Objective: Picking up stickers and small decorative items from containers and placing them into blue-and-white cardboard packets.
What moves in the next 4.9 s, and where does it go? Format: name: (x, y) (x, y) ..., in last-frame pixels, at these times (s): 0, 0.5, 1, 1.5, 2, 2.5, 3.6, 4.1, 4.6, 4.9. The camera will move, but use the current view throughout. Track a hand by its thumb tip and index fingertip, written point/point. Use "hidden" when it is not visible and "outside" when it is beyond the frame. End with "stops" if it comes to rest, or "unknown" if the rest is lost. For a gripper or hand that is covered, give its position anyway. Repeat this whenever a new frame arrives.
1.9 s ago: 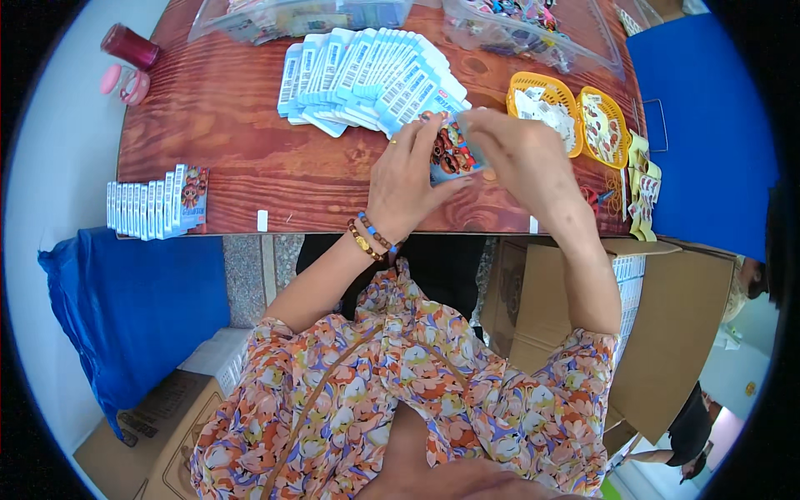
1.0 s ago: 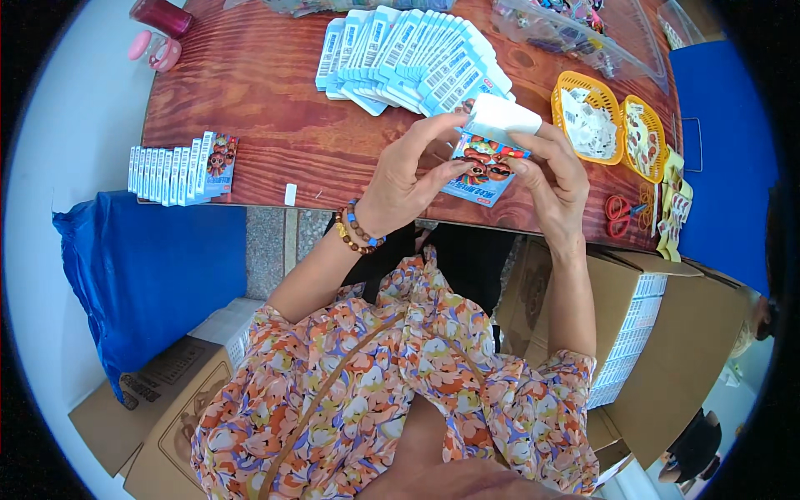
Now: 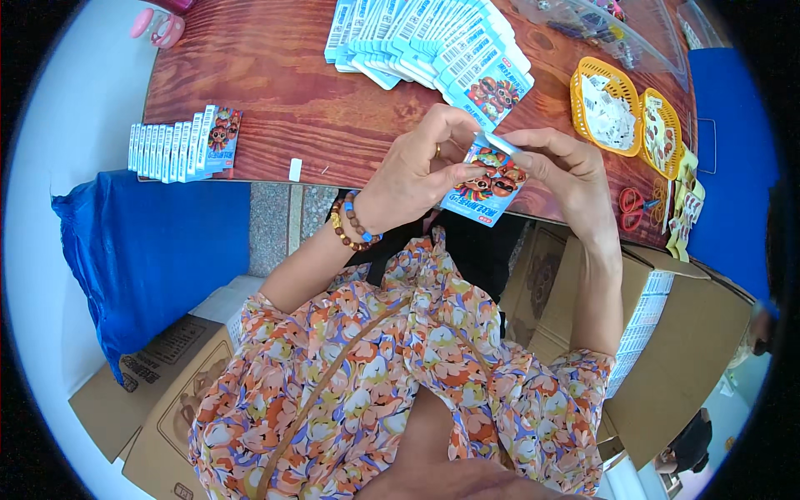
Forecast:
blue-and-white cartoon cardboard packet: (485, 181) (478, 187) (478, 186) (463, 180) (235, 140) (229, 146) stops
blue-and-white cartoon cardboard packet: (491, 91) (491, 91) (491, 91) (491, 91) (485, 95) (502, 84) (469, 155) (470, 130) (473, 162) (472, 170)
left hand: (480, 172)/(476, 131) (471, 178)/(466, 126) (473, 173)/(477, 133) (457, 169)/(464, 142) (224, 135)/(224, 108) (333, 141)/(320, 100) (461, 188)/(456, 108) (479, 158)/(454, 101) (455, 161)/(453, 109) (460, 170)/(467, 120)
right hand: (519, 159)/(507, 143) (514, 162)/(501, 143) (509, 176)/(493, 144) (498, 172)/(485, 151) (475, 109)/(476, 84) (501, 130)/(502, 102) (495, 144)/(498, 142) (495, 148)/(503, 122) (506, 149)/(500, 130) (505, 149)/(504, 117)

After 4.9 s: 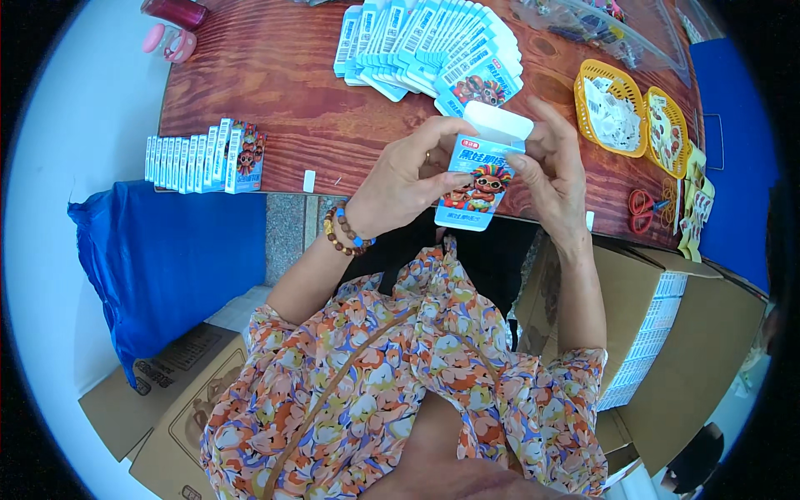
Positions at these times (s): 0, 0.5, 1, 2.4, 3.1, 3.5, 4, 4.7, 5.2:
blue-and-white cartoon cardboard packet: (478, 177) (474, 189) (471, 191) (475, 194) (360, 65) (342, 50) (358, 32) (454, 48) (513, 42)
pale green sticker pack: hidden hidden hidden hidden hidden outside outside (501, 52) (527, 74)
left hand: (467, 179)/(471, 129) (471, 186)/(473, 133) (468, 191)/(466, 134) (476, 186)/(484, 144) (433, 110)/(366, 52) (409, 96)/(355, 47) (419, 76)/(367, 23) (476, 104)/(454, 24) (521, 112)/(501, 40)
right hand: (510, 156)/(507, 124) (512, 149)/(498, 138) (512, 160)/(497, 143) (508, 173)/(498, 144) outside outside outside (507, 25)/(501, 16) outside

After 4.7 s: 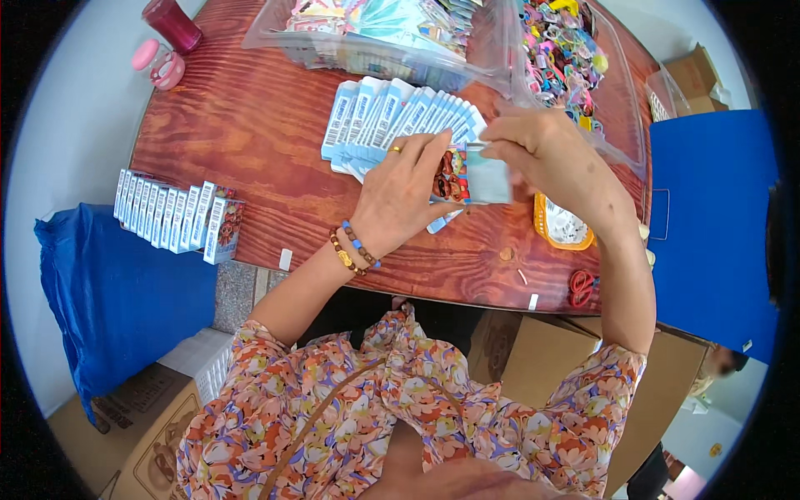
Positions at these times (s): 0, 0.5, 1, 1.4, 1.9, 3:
blue-and-white cartoon cardboard packet: (450, 175) (487, 185) (475, 195) (471, 194) (467, 196) hidden
pale green sticker pack: (486, 175) (500, 184) (485, 195) (481, 195) (475, 196) hidden
left hand: (450, 207)/(447, 133) (488, 217)/(484, 150) (473, 226)/(476, 156) (471, 229)/(473, 155) (470, 229)/(468, 155) unknown
right hand: (497, 149)/(494, 139) (591, 95)/(589, 93) (559, 109)/(562, 105) (574, 88)/(573, 86) (544, 94)/(539, 85) (532, 88)/(538, 83)

